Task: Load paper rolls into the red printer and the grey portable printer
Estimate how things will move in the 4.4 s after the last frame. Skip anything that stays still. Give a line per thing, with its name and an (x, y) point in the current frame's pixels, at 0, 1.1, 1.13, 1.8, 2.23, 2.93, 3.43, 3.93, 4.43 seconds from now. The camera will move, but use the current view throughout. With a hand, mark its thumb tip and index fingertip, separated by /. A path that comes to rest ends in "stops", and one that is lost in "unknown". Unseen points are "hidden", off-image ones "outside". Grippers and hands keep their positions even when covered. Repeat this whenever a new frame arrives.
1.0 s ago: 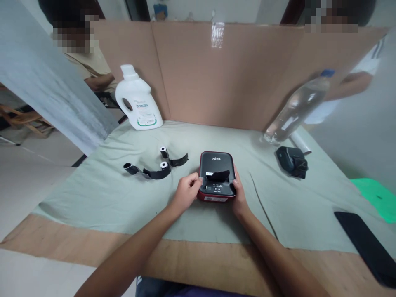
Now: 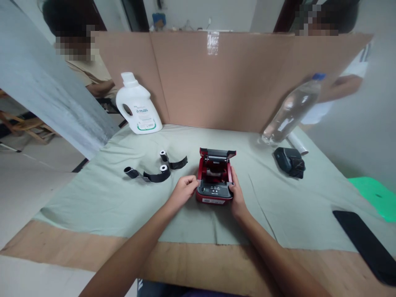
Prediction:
red printer with black lid: (215, 177) (215, 176) (215, 176) (216, 175) (216, 175) (215, 174) (213, 166) stops
black paper roll with white end: (215, 172) (216, 174) (216, 173) (134, 142) (138, 148) stops
black paper roll with white end: (164, 171) (164, 171) (164, 171) (164, 171) (164, 171) (164, 170) (195, 189) (214, 170) (213, 171)
left hand: (201, 181)/(191, 188) (212, 177)/(218, 176) (212, 178)/(218, 176) (142, 144)/(134, 146) (147, 151)/(133, 148) (168, 172)/(167, 169) (187, 191)/(197, 181) (208, 201)/(207, 177) (220, 211)/(221, 206)

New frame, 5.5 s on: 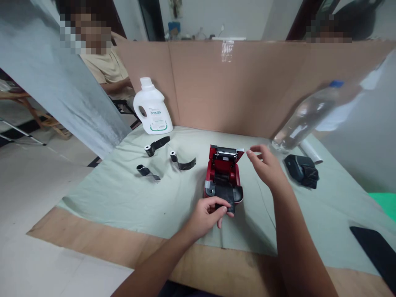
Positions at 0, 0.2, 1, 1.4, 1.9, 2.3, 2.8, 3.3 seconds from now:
black paper roll with white end: (149, 150) (149, 150) (149, 150) (149, 150) (149, 150) (149, 150) (151, 149) (163, 171)
left hand: (231, 208)/(229, 208) (231, 211)/(229, 212) (207, 194)/(210, 190) (212, 179)/(206, 172) (209, 177)/(206, 174) (210, 179)/(206, 174) (154, 146)/(151, 144) (165, 171)/(168, 171)
right hand: (244, 153)/(243, 152) (241, 152)/(237, 148) (237, 181)/(237, 166) (237, 181)/(237, 167) (238, 181)/(238, 168) stops

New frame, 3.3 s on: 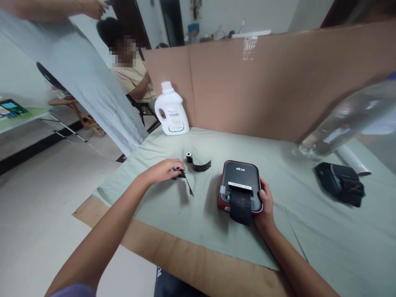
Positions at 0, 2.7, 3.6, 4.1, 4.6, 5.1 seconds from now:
red printer with black lid: (239, 189) (175, 141) stops
grey portable printer: (339, 183) (339, 183) (338, 184) (321, 182) (242, 181) (239, 186)
right hand: (260, 189)/(256, 177) (174, 148)/(179, 140) (351, 175)/(376, 182) (298, 172)/(314, 170) (233, 177)/(247, 166) (229, 181)/(244, 170)

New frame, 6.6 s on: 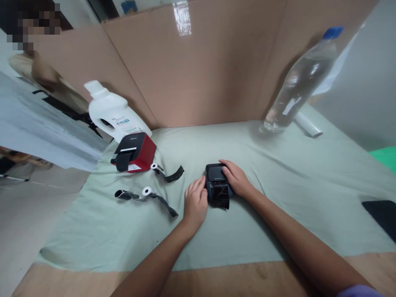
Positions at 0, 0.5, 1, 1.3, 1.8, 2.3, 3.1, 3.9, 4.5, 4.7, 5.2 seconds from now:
black paper roll with white end: hidden hidden hidden hidden (217, 171) (215, 172) (169, 176) (119, 235) (120, 226) stops
left hand: (202, 189)/(206, 177) (199, 192)/(207, 177) (204, 187)/(210, 176) (204, 184)/(207, 172) (210, 162)/(214, 154) (215, 173)/(218, 172) (174, 186)/(171, 172) (128, 239)/(129, 227) (124, 230)/(126, 212) (125, 228)/(126, 211) (146, 179)/(149, 170)
right hand: (223, 167)/(217, 162) (223, 167)/(218, 158) (224, 167)/(218, 158) (224, 168)/(221, 155) (223, 169)/(225, 151) (223, 168)/(228, 149) (245, 156)/(238, 150) (240, 157)/(235, 155) stops

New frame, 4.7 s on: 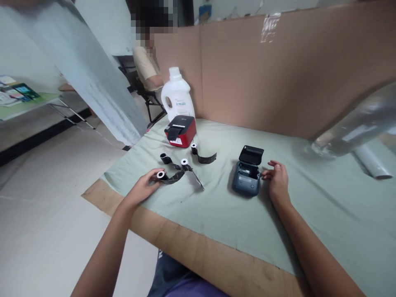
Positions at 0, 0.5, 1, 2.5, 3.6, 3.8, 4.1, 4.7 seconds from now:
black paper roll with white end: (194, 148) (194, 148) (216, 146) (248, 168) (247, 166) (248, 166) (248, 169) (249, 170)
left hand: (162, 182)/(164, 171) (186, 153)/(189, 147) (221, 150)/(222, 142) (253, 204)/(255, 198) (250, 205)/(255, 198) stops
right hand: (276, 163)/(270, 163) (277, 163)/(270, 163) (277, 162)/(272, 161) (250, 165)/(246, 160) (252, 165)/(244, 160) (254, 166)/(243, 159) (249, 168)/(241, 162) (258, 159)/(255, 150)

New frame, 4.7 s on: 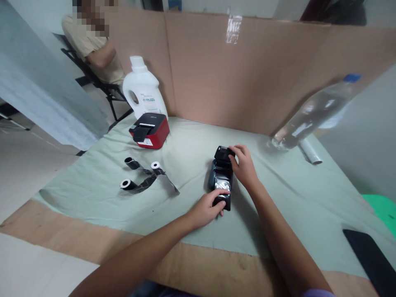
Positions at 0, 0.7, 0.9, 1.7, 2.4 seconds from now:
grey portable printer: (222, 172) (221, 176) (220, 175) (220, 176) (249, 172)
left hand: (225, 203)/(229, 195) (223, 206)/(228, 203) (224, 205)/(227, 201) (225, 207)/(229, 204) (229, 226)/(243, 223)
right hand: (231, 156)/(227, 147) (225, 170)/(223, 159) (224, 171)/(223, 162) (224, 171)/(222, 161) (242, 170)/(250, 153)

